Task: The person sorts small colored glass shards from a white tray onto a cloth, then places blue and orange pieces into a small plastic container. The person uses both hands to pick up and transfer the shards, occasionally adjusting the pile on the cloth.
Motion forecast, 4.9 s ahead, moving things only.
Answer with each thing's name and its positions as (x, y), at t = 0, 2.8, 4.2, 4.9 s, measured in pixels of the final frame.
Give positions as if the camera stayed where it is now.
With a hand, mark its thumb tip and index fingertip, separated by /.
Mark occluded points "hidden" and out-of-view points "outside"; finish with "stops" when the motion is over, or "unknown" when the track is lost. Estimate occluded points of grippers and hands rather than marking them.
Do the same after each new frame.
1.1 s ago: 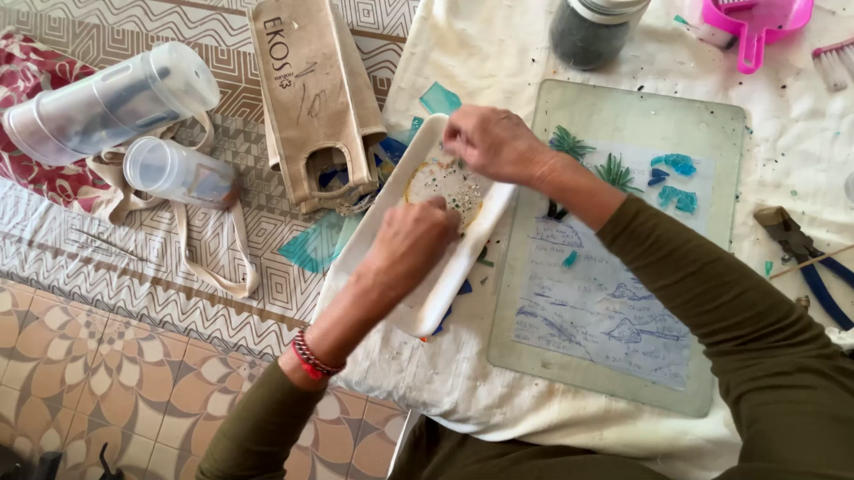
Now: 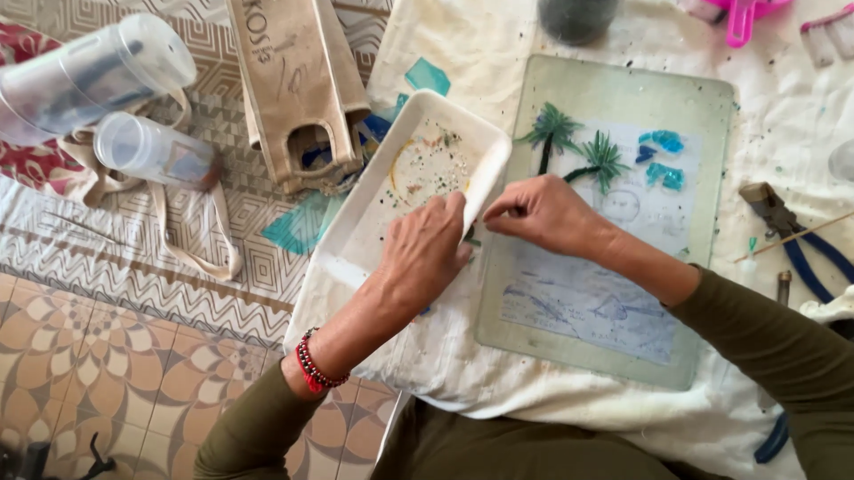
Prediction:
white foam tray: (416, 191) (433, 180) stops
white syringe with green tip: hidden hidden (753, 281) (735, 321)
left hand: (460, 240)/(455, 219) (520, 53)/(526, 26) (489, 250)/(493, 226) (642, 300)/(651, 298)
right hand: (482, 219)/(483, 218) (514, 188)/(531, 205) (728, 294)/(769, 278) (738, 320)/(739, 313)

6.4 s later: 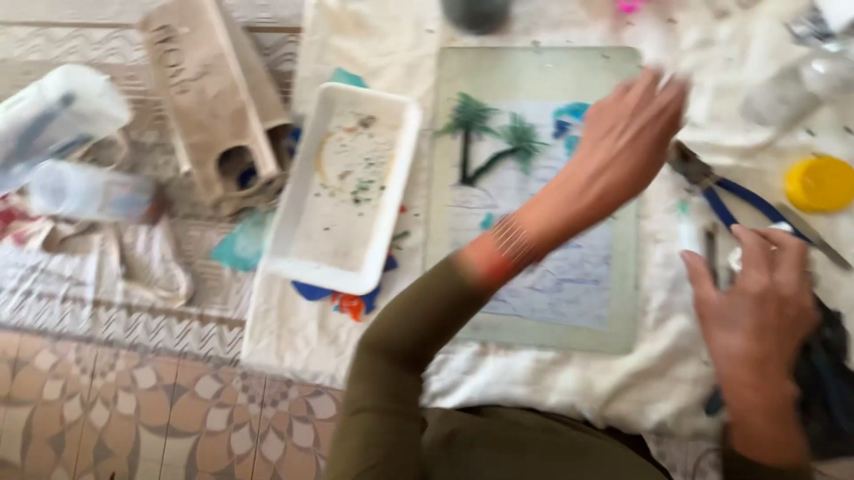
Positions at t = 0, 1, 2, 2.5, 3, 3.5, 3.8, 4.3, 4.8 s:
white foam tray: (342, 187) (322, 46) (335, 45) (335, 45) (335, 45) (335, 45) (335, 45) outside outside
white syringe with green tip: (690, 243) hidden hidden (661, 268) stops
large teal glass sheet: (243, 243) (243, 243) (274, 231) (270, 232) (287, 260) (344, 216) (367, 171) (456, 160) (437, 200)
olive-yellow glass strip: hidden (294, 183) hidden hidden (321, 187) (335, 207) (364, 166) (456, 145) (440, 186)
left hand: (655, 121)/(676, 95) (237, 175)/(232, 152) (265, 252)/(238, 226) (286, 259)/(246, 221) (251, 274)/(258, 255) (327, 248)/(316, 226) (293, 130)/(295, 113) (289, 28)/(295, 23) (263, 64)/(274, 60)
right hand: (692, 257)/(736, 231) (365, 83)/(381, 60) (320, 195)/(324, 176) (322, 178)/(320, 160) (323, 198)/(322, 187) (336, 221)/(349, 196) (358, 175)/(357, 150) (448, 153)/(446, 131) (435, 193)/(427, 179)

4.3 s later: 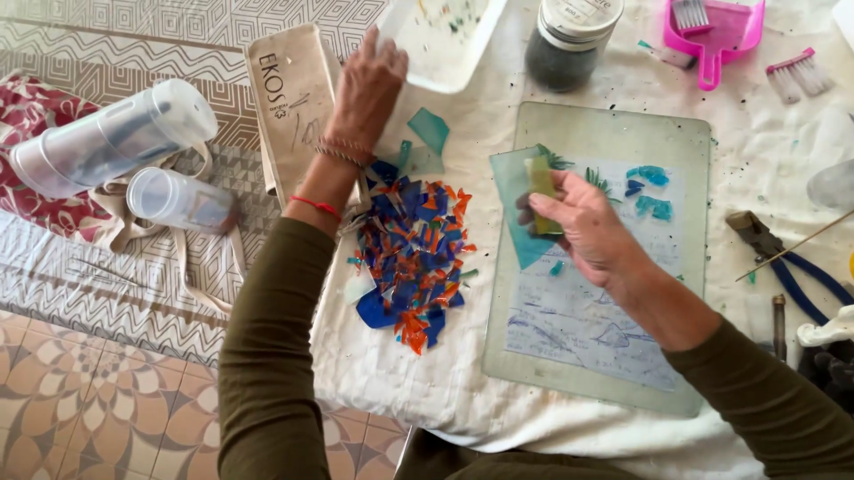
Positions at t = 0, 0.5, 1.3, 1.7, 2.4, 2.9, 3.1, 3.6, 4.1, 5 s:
white foam tray: (444, 33) (431, 40) (472, 75) stops
large teal glass sheet: (522, 204) (509, 239) (523, 269) (495, 173) (489, 155) (476, 159) (489, 160) (492, 169) (466, 178) (444, 211)
olive-yellow glass strip: (542, 193) (521, 230) (539, 257) (515, 167) (505, 153) (494, 159) (505, 160) (509, 167) hidden hidden
clear greenish glass piece: (424, 160) (424, 160) hidden hidden (420, 137) (487, 145) (501, 154) (506, 162) (476, 173) hidden
small teal glass piece: (428, 129) (428, 129) (428, 129) (428, 129) (428, 129) (428, 129) (428, 129) (430, 122) (480, 183) (459, 215)
pale whitish glass piece: (358, 288) (358, 288) (358, 288) (358, 288) (358, 288) (358, 288) (358, 288) (358, 288) (358, 288) (454, 200)
left hand: (379, 68)/(385, 65) (360, 100)/(373, 97) (421, 106)/(448, 94) (452, 135)/(417, 105) (433, 123)/(431, 122) (448, 125)/(457, 106) (454, 146)/(423, 134) (426, 119)/(416, 104) (388, 180)/(393, 197) (451, 201)/(435, 195)
right hand: (536, 201)/(529, 179) (517, 237)/(506, 222) (537, 255)/(515, 238) (511, 165)/(504, 152) (502, 146)/(502, 133) (491, 136)/(483, 136) (501, 144)/(495, 143) (500, 150)/(498, 148) (470, 163)/(477, 161) (478, 166)/(447, 183)

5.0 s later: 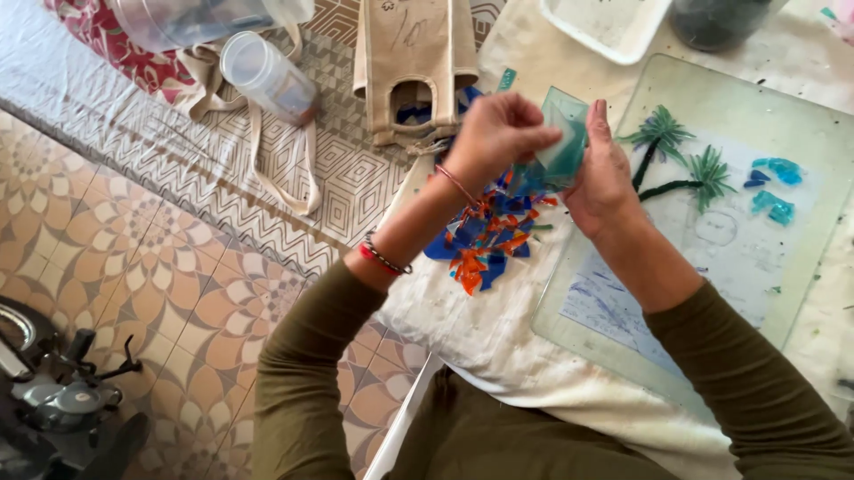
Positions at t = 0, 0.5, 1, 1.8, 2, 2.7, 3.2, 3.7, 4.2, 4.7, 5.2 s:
large teal glass sheet: (551, 144) (575, 101) (553, 97) (561, 82) stops
pale whitish glass piece: (563, 136) (568, 74) (555, 88) (565, 75) stops
beige EKOS canvas bag: (415, 60) (415, 60) (394, 25) (357, 56) stops
small clear plastic container: (268, 77) (268, 77) (268, 77) (268, 77) (268, 77) (268, 77) (268, 77) (327, 120) (409, 187) (443, 216) (449, 222)
left hand: (562, 135)/(543, 126) (517, 109)/(534, 95) (467, 116)/(487, 71) (419, 132)/(452, 108) (413, 150)/(428, 120) (459, 150)/(464, 132) (303, 70)/(190, 57) (367, 116)/(282, 94) (441, 199)/(371, 153) (471, 229)/(419, 188) (474, 235)/(434, 201)
right hand: (603, 102)/(558, 116) (570, 82)/(564, 79) (544, 78)/(546, 56) (487, 103)/(465, 99) (482, 113)/(466, 101) (480, 132)/(465, 132) (500, 161)/(484, 141) (502, 95)/(518, 45) (535, 150)/(524, 143) (530, 185)/(541, 178) (500, 214)/(473, 217)

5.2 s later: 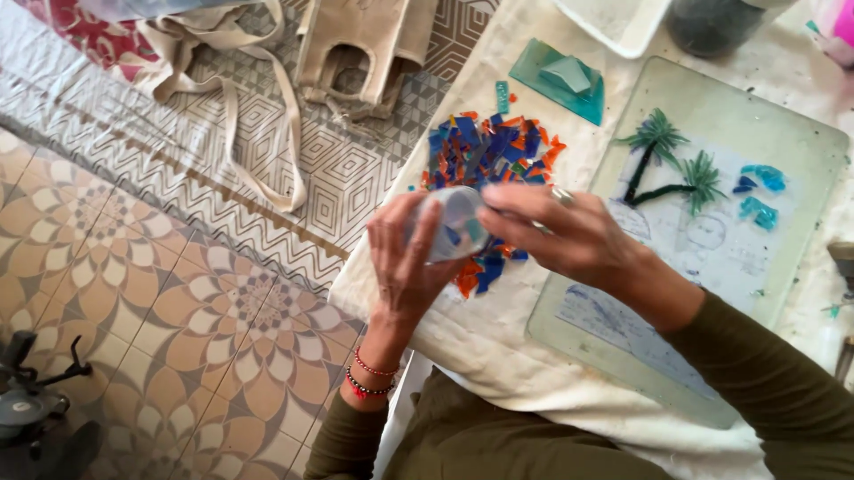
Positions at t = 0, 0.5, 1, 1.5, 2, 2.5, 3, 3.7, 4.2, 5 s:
small clear plastic container: (448, 224) (419, 235) (379, 244) (383, 205) (394, 214) (373, 216) (370, 212) (344, 225) (388, 230) (405, 215)
long dark blue glass shard: hidden hidden (479, 171) (421, 267) (439, 237) hidden hidden hidden hidden hidden
wide blue glass shard: hidden hidden hidden hidden hidden (433, 236) (404, 241) (341, 225) hidden hidden
dark blue glass shard: hidden hidden hidden hidden hidden hidden (434, 245) (443, 213) (449, 190) (419, 245)
left hand: (475, 238)/(439, 203) (449, 237)/(389, 212) (434, 246)/(323, 221) (412, 224)/(390, 217) (430, 214)/(394, 205) (390, 205)/(347, 196) (384, 216)/(385, 200) (374, 221)/(306, 194) (406, 229)/(370, 198) (434, 226)/(398, 210)
right hand: (512, 219)/(484, 222) (479, 227)/(456, 173) (489, 162)/(488, 140) (472, 291)/(462, 281) (468, 249)/(473, 246) (475, 233)/(447, 226) (480, 228)/(461, 219) (439, 238)/(396, 239) (453, 195)/(452, 168) (455, 295)/(445, 292)

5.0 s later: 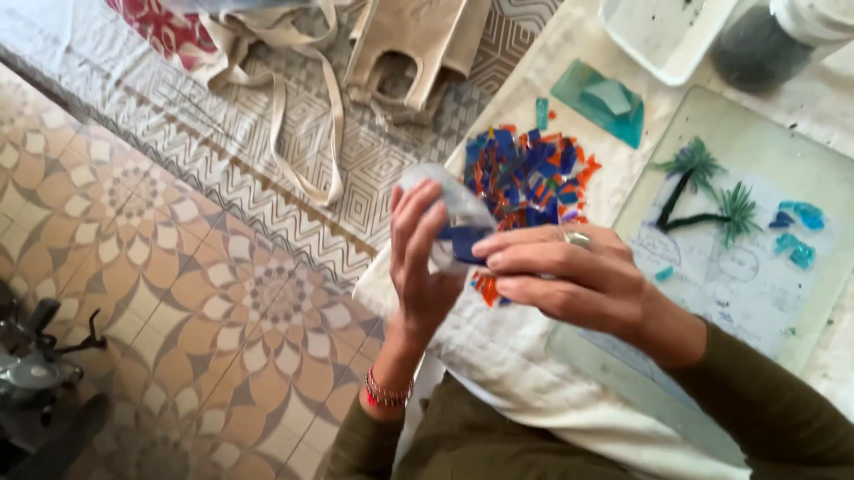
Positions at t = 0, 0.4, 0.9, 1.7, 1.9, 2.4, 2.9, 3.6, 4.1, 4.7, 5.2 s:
small clear plastic container: (447, 216) (449, 221) (447, 225) (446, 219) (448, 220) (457, 232) (482, 235) (453, 240) (424, 242) (460, 232) (456, 233)
left hand: (472, 229)/(443, 210) (486, 236)/(470, 207) (471, 236)/(466, 204) (479, 241)/(463, 218) (471, 233)/(464, 214) (478, 251)/(487, 229) (501, 239)/(466, 210) (482, 238)/(420, 225) (454, 249)/(396, 213) (491, 264)/(431, 202) (489, 266)/(413, 195)
right hand: (503, 293)/(491, 290) (470, 245)/(465, 239) (480, 228)/(492, 247) (473, 223)/(471, 226) (478, 216)/(477, 228) (484, 226)/(483, 242) (497, 225)/(491, 243) (553, 132)/(548, 120) (530, 177)/(528, 166) (538, 207)/(537, 164) (553, 184)/(552, 173)

